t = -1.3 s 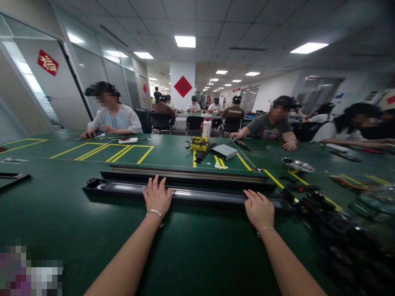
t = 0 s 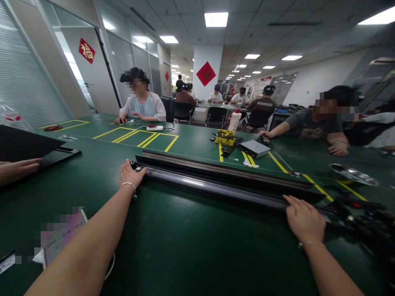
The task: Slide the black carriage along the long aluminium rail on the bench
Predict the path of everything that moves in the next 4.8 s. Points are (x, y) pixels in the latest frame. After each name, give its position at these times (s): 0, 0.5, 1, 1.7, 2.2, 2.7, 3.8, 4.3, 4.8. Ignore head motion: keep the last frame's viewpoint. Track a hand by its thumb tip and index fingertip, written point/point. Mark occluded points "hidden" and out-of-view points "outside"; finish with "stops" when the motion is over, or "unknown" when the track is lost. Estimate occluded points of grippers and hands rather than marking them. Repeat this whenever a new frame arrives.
left hand: (146, 168)/(127, 160) (138, 166)/(129, 164) (139, 167)/(131, 167) (140, 167)/(131, 166) stops
right hand: (292, 207)/(286, 195) (290, 207)/(289, 197) (239, 206)/(246, 194) (238, 207)/(243, 192) stops

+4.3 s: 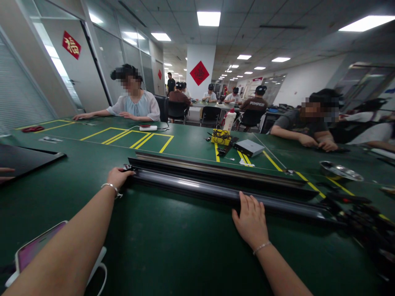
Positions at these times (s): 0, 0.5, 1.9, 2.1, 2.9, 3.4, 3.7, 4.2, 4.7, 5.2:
left hand: (135, 172)/(125, 171) (135, 171)/(125, 171) (135, 171)/(124, 170) (135, 171)/(124, 171) (137, 171)/(125, 171) (139, 171)/(129, 173) (139, 172)/(129, 173) (140, 172)/(131, 175) stops

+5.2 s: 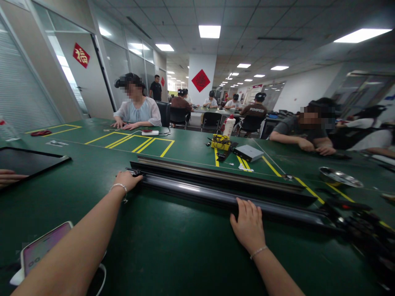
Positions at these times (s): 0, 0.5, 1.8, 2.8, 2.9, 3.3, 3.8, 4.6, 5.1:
black carriage: (136, 173) (137, 173) (139, 173) (142, 175) (143, 175) (145, 175) (146, 176) stops
left hand: (143, 176)/(134, 179) (144, 176)/(133, 178) (146, 176)/(136, 179) (148, 177)/(138, 178) (148, 177)/(138, 178) (145, 178)/(137, 178) (144, 179)/(138, 179) (145, 179)/(140, 179) (140, 182)/(142, 183)

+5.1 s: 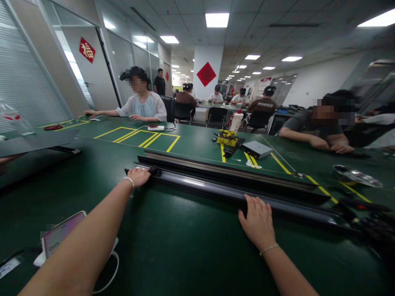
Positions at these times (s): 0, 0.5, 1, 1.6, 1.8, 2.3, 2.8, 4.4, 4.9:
left hand: (148, 176)/(149, 177) (148, 172)/(149, 167) (149, 173)/(151, 168) (150, 172)/(153, 169) (149, 172)/(153, 168) (160, 171)/(153, 169) stops

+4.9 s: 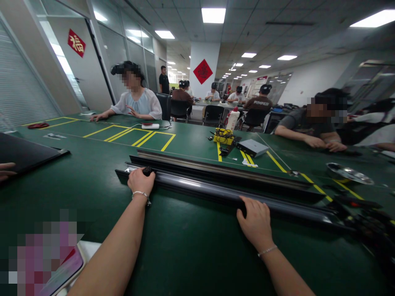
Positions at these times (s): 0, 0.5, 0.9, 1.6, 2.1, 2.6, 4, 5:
black carriage: (148, 172) (152, 172) (152, 172) (153, 172) (153, 173) (153, 173) (162, 175) (164, 176)
left hand: (154, 173)/(148, 170) (158, 173)/(151, 171) (159, 173)/(152, 172) (157, 173)/(152, 171) (158, 173)/(152, 172) (159, 174)/(152, 172) (167, 176)/(161, 176) (169, 176)/(161, 176)

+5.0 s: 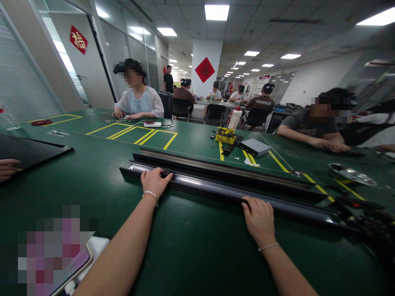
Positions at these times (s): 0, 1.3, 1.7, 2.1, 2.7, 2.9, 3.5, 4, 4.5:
left hand: (172, 174)/(164, 174) (173, 173)/(165, 175) (169, 170)/(166, 176) (169, 170)/(166, 177) (168, 170)/(166, 177) (168, 170)/(166, 176) (172, 171)/(169, 176) (174, 172)/(170, 176) (175, 172)/(172, 176)

